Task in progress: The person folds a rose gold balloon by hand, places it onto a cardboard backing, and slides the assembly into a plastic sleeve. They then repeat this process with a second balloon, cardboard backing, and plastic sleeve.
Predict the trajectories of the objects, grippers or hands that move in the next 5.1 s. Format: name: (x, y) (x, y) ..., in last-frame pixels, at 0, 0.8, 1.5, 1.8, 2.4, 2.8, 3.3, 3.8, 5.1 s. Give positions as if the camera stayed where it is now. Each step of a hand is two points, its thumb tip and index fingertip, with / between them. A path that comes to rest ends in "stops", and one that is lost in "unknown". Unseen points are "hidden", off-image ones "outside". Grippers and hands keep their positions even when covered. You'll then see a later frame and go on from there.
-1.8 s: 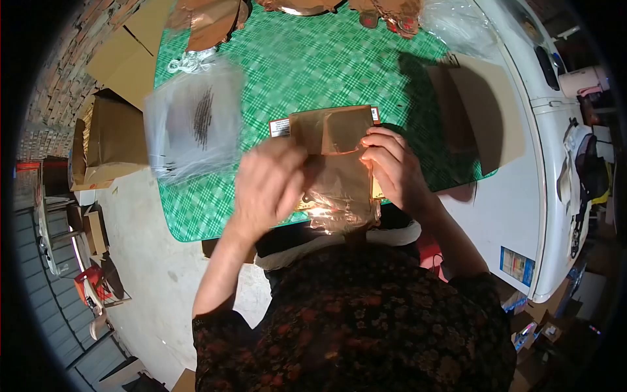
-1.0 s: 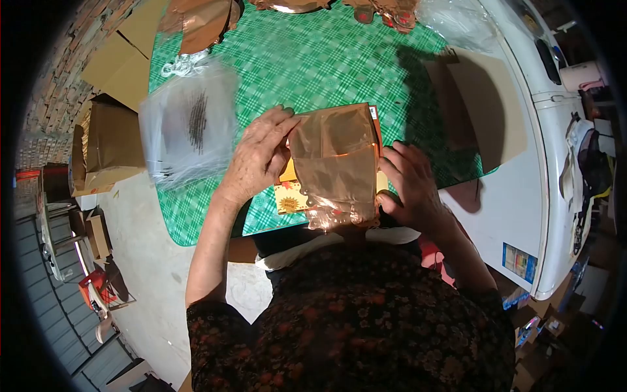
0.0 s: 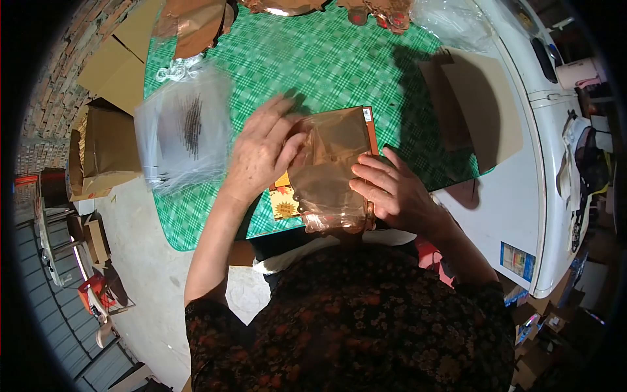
rose gold foil balloon: (332, 169) (335, 177) (327, 180) (334, 188) (338, 183) (340, 179) (340, 174) (341, 184) (337, 171)
printed cardboard backing: (321, 164) (321, 164) (321, 164) (321, 164) (321, 164) (324, 168) (380, 232) (394, 95) (310, 60)
left hand: (297, 136)/(299, 114) (337, 156)/(340, 121) (310, 195)/(310, 153) (340, 150)/(340, 109) unknown
right hand: (375, 198)/(358, 183) (336, 164)/(340, 110) (333, 164)/(340, 112) (333, 162)/(341, 111) (376, 215)/(373, 170) (379, 202)/(379, 197) (435, 261)/(442, 260) (475, 79)/(476, 62) (366, 218)/(365, 210)

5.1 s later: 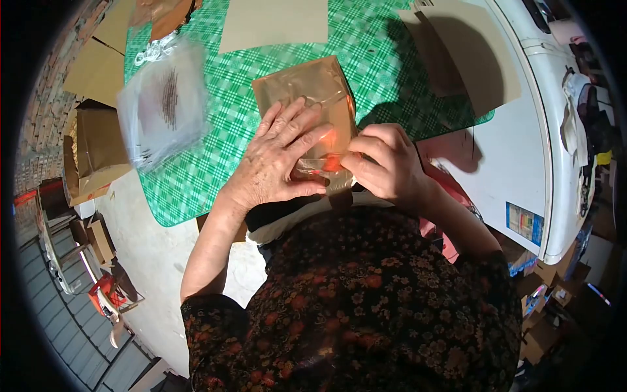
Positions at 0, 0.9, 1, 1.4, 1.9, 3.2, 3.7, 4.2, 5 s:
left hand: (322, 189)/(329, 127) (316, 130)/(319, 110) (316, 131)/(321, 110) (312, 142)/(329, 111) (309, 143)/(331, 114) (334, 186)/(329, 105) (318, 178)/(333, 109) (328, 192)/(327, 106) (329, 110)/(335, 82)
right hand: (351, 169)/(348, 158) (346, 174)/(345, 143) (338, 179)/(343, 140) (319, 186)/(328, 141) (317, 190)/(320, 150) (347, 157)/(342, 139) (339, 163)/(335, 142) stops

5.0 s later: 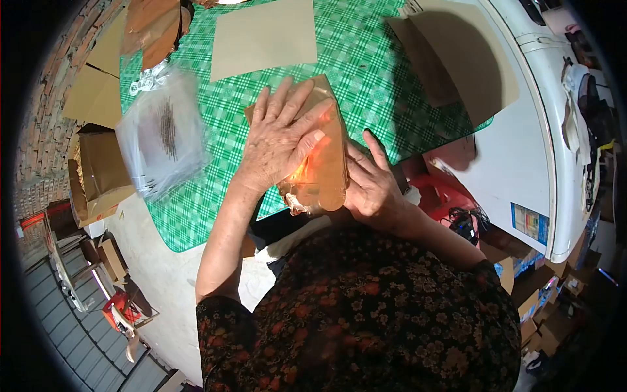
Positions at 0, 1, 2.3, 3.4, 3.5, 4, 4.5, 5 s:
printed cardboard backing: (265, 37) (265, 37) (265, 37) (265, 37) (265, 37) (265, 37) (262, 36) (269, 60)
left hand: (324, 134)/(328, 103) (333, 139)/(335, 98) (330, 135)/(338, 101) (331, 159)/(315, 126) (335, 159)/(311, 123) (332, 159)/(320, 121) stops
right hand: (337, 188)/(330, 165) (335, 201)/(330, 177) (344, 155)/(335, 139) (280, 144)/(254, 115) (274, 141)/(248, 112) (332, 112)/(310, 80) (273, 40)/outside (278, 47)/(265, 17)

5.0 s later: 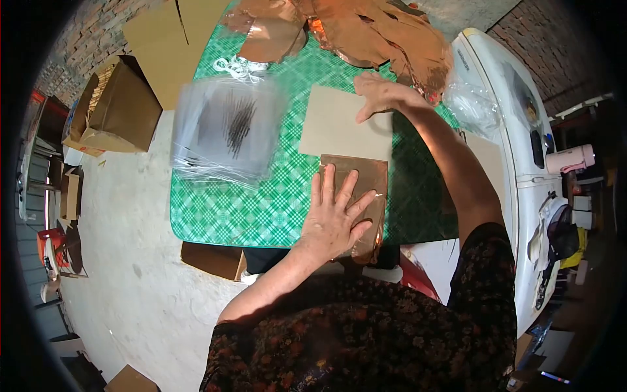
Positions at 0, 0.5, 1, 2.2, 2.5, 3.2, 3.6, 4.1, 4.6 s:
rose gold foil balloon: (355, 204) (354, 205) hidden hidden (352, 208) (355, 235) (355, 235) (351, 237) (357, 200)
printed cardboard backing: (347, 124) (344, 131) (344, 133) (350, 120) (382, 103) (353, 181) (352, 182) (352, 180) (353, 171)
right hand: (361, 120)/(361, 89) (357, 126)/(362, 102) (353, 120)/(361, 110) (357, 98)/(357, 95) (394, 72)/(389, 73) (347, 145)/(343, 138) (366, 164)/(362, 148) (370, 247)/(364, 238) (378, 199)/(382, 204)

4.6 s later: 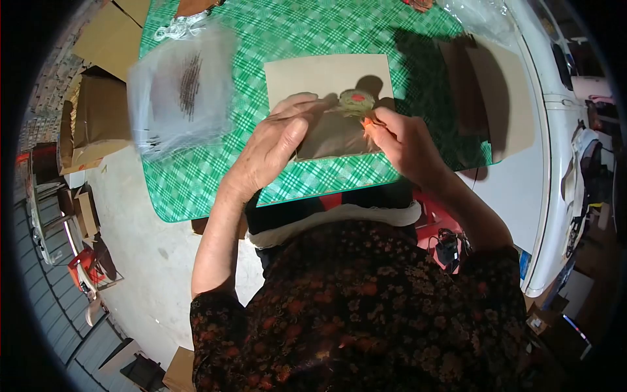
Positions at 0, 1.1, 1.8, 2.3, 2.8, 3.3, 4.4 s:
rose gold foil balloon: (338, 132) (342, 116) (340, 116) (337, 120) (336, 126) stops
left hand: (308, 116)/(322, 115) (365, 188)/(363, 130) (367, 185)/(358, 126) (366, 185)/(359, 127) (364, 184)/(356, 131) (363, 186)/(356, 133) (352, 166)/(355, 120)
right hand: (369, 126)/(377, 132) (365, 118)/(375, 123) (356, 113)/(354, 90) (354, 107)/(348, 89) (351, 109)/(354, 107) (343, 109)/(344, 108) (353, 164)/(357, 112)

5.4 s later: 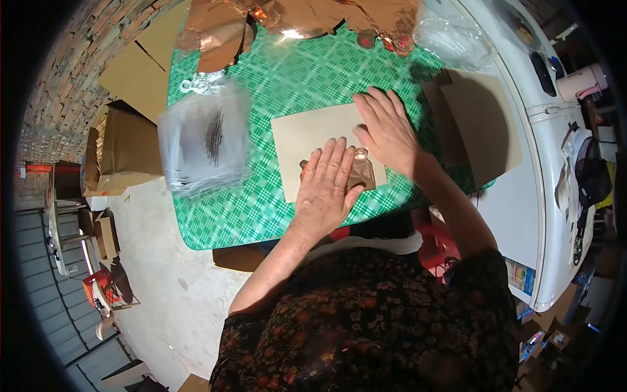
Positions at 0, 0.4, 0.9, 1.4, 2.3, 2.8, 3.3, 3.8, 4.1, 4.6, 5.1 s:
rose gold foil balloon: (343, 171) (341, 171) (333, 160) (330, 156) (330, 165) (327, 172) (290, 229) (356, 234) (358, 236) (358, 238) (352, 221)
printed cardboard backing: (325, 145) (322, 145) (340, 76) (343, 79) (343, 79) (343, 79) (335, 105) (338, 179) (340, 179) (331, 177) (318, 170)
left hand: (361, 188)/(350, 148) (360, 189)/(349, 148) (361, 188)/(348, 148) (343, 185)/(341, 146) (339, 161)/(327, 141) (320, 179)/(317, 166) (279, 240)/(280, 223) (346, 253)/(351, 239) (348, 253)/(352, 237) (347, 254)/(352, 235) (340, 238)/(345, 212)
right hand: (357, 130)/(356, 102) (337, 106)/(343, 103) (356, 26)/(356, 23) (353, 208)/(350, 173) (349, 212)/(347, 172) (360, 88)/(357, 68) (337, 84)/(336, 66) (345, 156)/(348, 134) (346, 149)/(351, 136) (332, 144)/(333, 138) (321, 137)/(322, 130)

